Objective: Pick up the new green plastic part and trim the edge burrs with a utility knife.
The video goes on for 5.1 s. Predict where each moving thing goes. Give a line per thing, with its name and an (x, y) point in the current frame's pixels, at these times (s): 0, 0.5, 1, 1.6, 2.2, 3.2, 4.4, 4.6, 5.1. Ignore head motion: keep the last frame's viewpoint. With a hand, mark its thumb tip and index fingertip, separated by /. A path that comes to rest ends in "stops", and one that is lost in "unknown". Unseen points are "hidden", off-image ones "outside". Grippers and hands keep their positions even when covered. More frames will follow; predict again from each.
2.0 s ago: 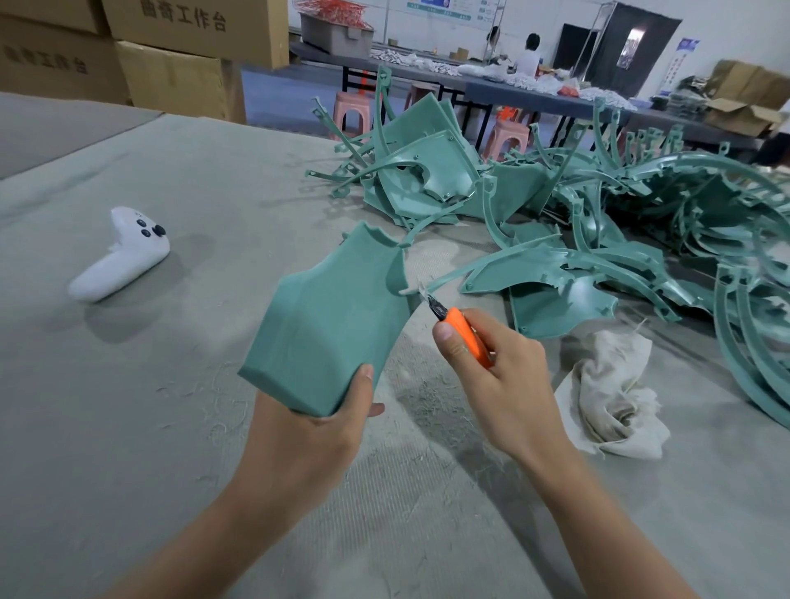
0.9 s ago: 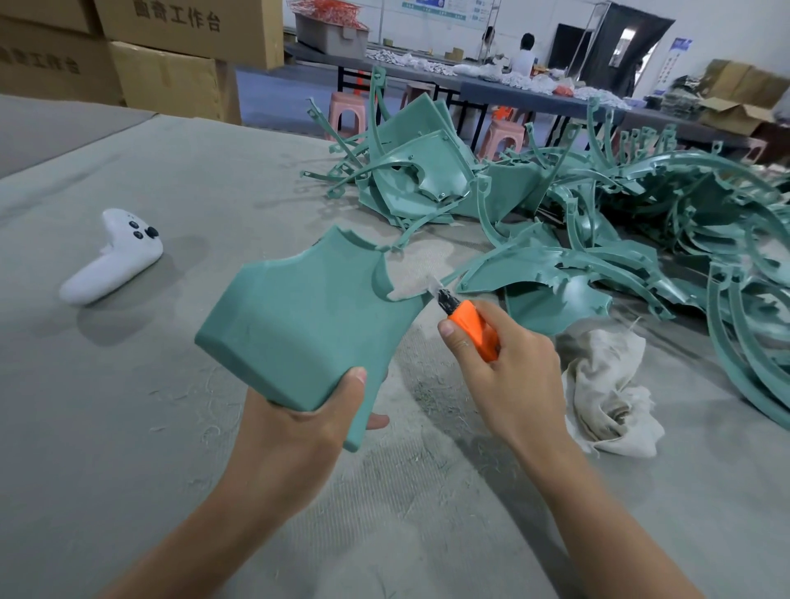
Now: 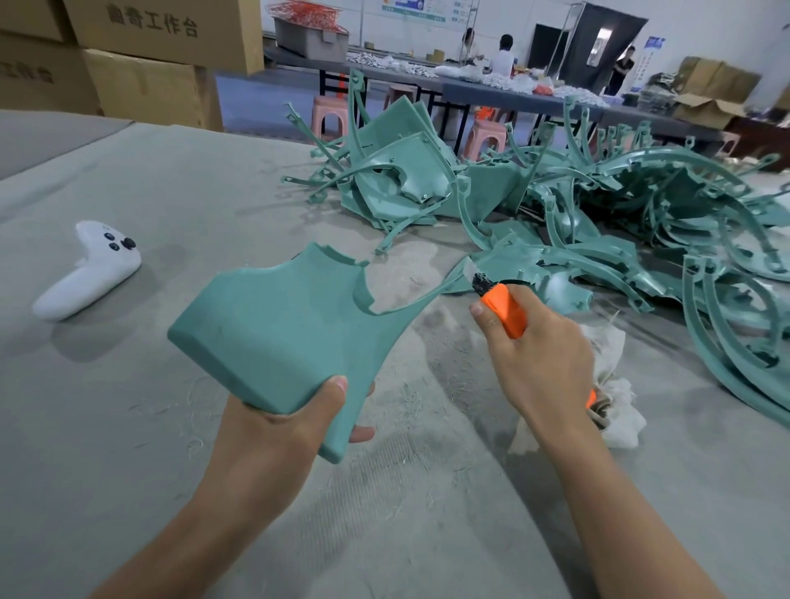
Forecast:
green plastic part: (294, 336) (291, 333) (270, 318) (306, 326) (309, 328) (293, 323) (298, 327) (298, 327) (288, 328)
orange utility knife: (506, 311) (522, 307) (483, 318) (442, 342) (442, 346) (477, 326) (467, 331) (464, 331) (498, 312)
left hand: (351, 383)/(338, 351) (345, 378)/(342, 350) (337, 362)/(326, 342) (330, 367)/(330, 374) (331, 366)/(329, 379) (332, 369)/(326, 348) (335, 375)/(335, 358) (339, 375)/(334, 356) (347, 374)/(338, 361)
right hand: (477, 299)/(497, 303) (492, 292)/(517, 290) (459, 304)/(464, 323) (415, 329)/(419, 351) (405, 335)/(412, 328) (452, 309)/(456, 294) (438, 318)/(446, 314) (433, 323)/(444, 310) (476, 292)/(477, 309)

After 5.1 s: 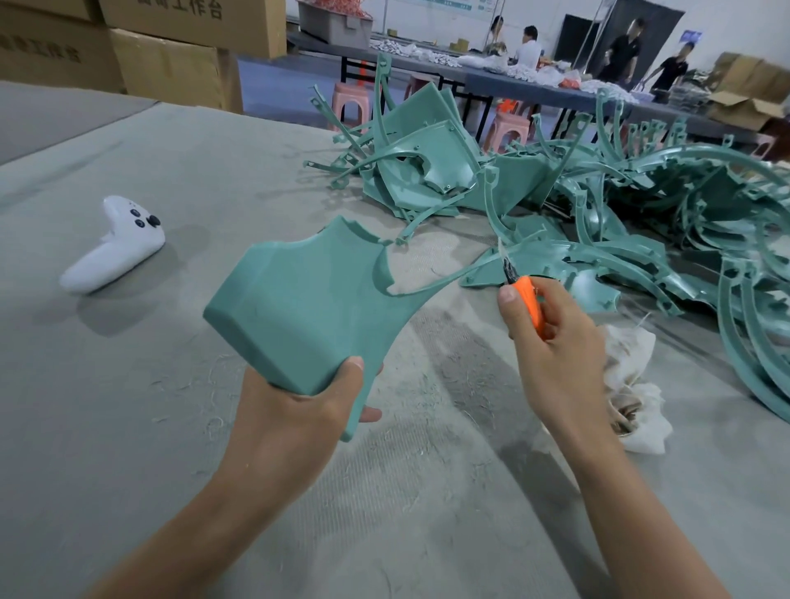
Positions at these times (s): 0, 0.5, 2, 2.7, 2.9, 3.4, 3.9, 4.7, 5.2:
green plastic part: (315, 311) (348, 322) (340, 318) (359, 326) (360, 328) (345, 310) (344, 314) stops
orange utility knife: (528, 306) (529, 321) (555, 317) (493, 339) (499, 336) (503, 334) (464, 336) stops
left hand: (372, 361)/(362, 347) (370, 378)/(372, 371) (362, 375)/(363, 360) (386, 379)/(387, 354) (386, 379)/(385, 352) (364, 355)/(362, 363) (361, 356)/(357, 371) (376, 352)/(346, 386) (362, 360)/(359, 383)
right hand: (507, 284)/(505, 302) (478, 313)/(474, 302) (507, 310)/(502, 313) (437, 329)/(436, 327) (439, 331)/(441, 332) (484, 289)/(453, 337) (434, 319)/(451, 346) (428, 323)/(453, 345) (427, 324)/(454, 348)

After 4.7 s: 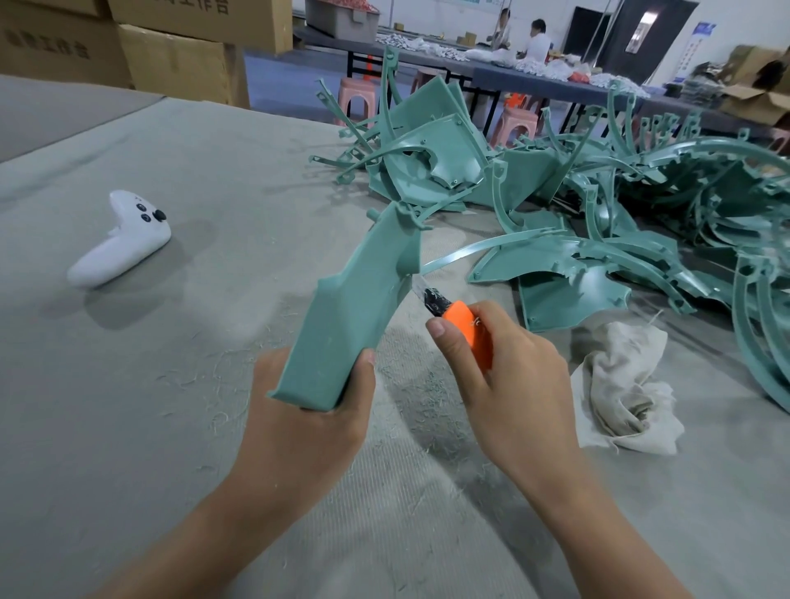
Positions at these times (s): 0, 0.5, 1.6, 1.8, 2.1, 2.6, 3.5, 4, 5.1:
green plastic part: (353, 311) (354, 312) (342, 316) (352, 323) (351, 324) (327, 306) (323, 306) (349, 299) (338, 316)
orange utility knife: (469, 335) (470, 335) (514, 334) (501, 337) (515, 338) (571, 320) (484, 344) (496, 320) (428, 316)
left hand: (382, 349)/(351, 383) (368, 357)/(364, 380) (384, 370)/(375, 337) (396, 380)/(385, 336) (390, 382)/(388, 334) (369, 356)/(371, 327) (367, 354)/(370, 318) (374, 344)/(371, 332) (308, 344)/(325, 267)
right hand: (435, 320)/(460, 343) (434, 321)/(461, 346) (447, 314)/(456, 286) (446, 325)/(442, 319) (449, 319)/(454, 322) (520, 291)/(518, 285) (429, 345)/(419, 316) (446, 308)/(458, 320) (380, 311)/(429, 346)

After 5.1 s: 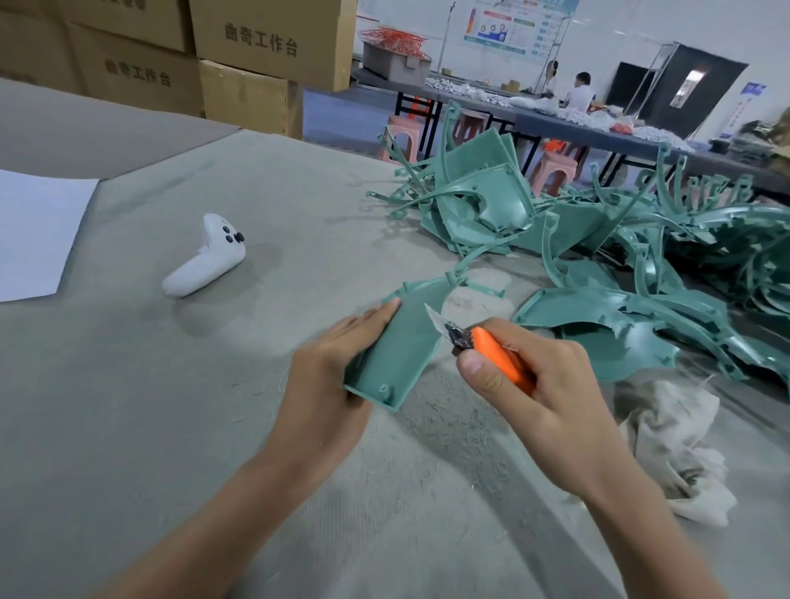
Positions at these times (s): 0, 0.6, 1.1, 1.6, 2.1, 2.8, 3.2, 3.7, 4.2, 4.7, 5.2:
green plastic part: (400, 346) (410, 355) (433, 369) (442, 381) (446, 400) (413, 325) (392, 319) (398, 325) (411, 326) (395, 325) (406, 330)
orange utility knife: (497, 358) (544, 331) (572, 365) (602, 358) (591, 375) (626, 363) (580, 368) (572, 373) (508, 376) (475, 404) (479, 393)
left hand: (368, 369)/(393, 301) (375, 377)/(410, 307) (398, 394)/(411, 310) (399, 410)/(423, 320) (412, 409)/(444, 331) (416, 362)/(417, 365) (420, 358)/(420, 337) (424, 365)/(427, 342) (394, 344)/(394, 333) (360, 366)/(385, 298) (364, 378)/(398, 320)
right hand: (457, 349)/(493, 385) (511, 311)/(531, 345) (497, 362)/(496, 320) (563, 315)/(554, 331) (511, 383)/(506, 348) (575, 328)/(561, 348) (514, 348)/(512, 338) (513, 347)/(512, 332) (498, 357)/(475, 395) (427, 395)/(485, 429) (433, 381)/(493, 419)

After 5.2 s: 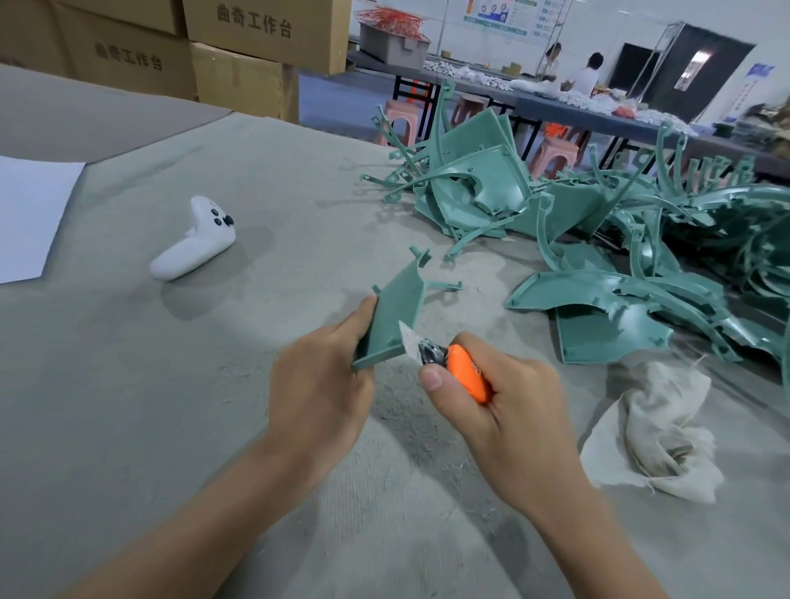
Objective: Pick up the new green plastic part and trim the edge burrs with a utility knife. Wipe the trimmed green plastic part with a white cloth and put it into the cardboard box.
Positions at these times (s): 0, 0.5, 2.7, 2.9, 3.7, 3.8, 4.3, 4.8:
green plastic part: (395, 311) (395, 310) hidden (394, 303) (396, 295) (397, 298) (356, 282) (333, 279)
orange utility knife: (464, 372) (465, 374) hidden (490, 390) (495, 397) (493, 401) (568, 355) (568, 440)

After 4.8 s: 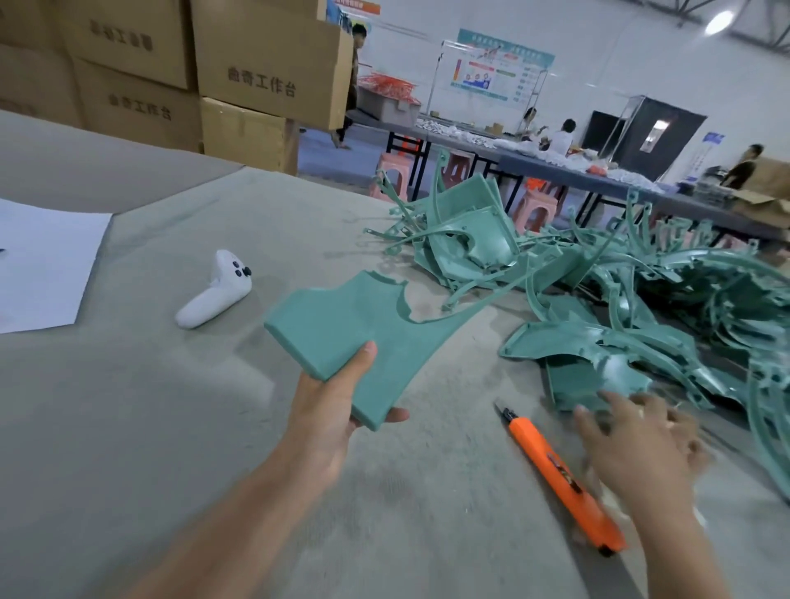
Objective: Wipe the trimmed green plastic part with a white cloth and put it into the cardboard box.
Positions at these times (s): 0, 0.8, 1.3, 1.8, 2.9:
green plastic part: (353, 331) (341, 325) (331, 320) (352, 327) (346, 320)
white cloth: (605, 494) (384, 308) (507, 347) (429, 323) (462, 408)
left hand: (376, 350)/(372, 327) (352, 322)/(391, 308) (344, 328)/(342, 301) (385, 370)/(392, 328) (363, 341)/(364, 315)
right hand: (577, 409)/(592, 399) (381, 325)/(389, 273) (544, 305)/(520, 299) (477, 295)/(476, 265) (459, 341)/(435, 349)

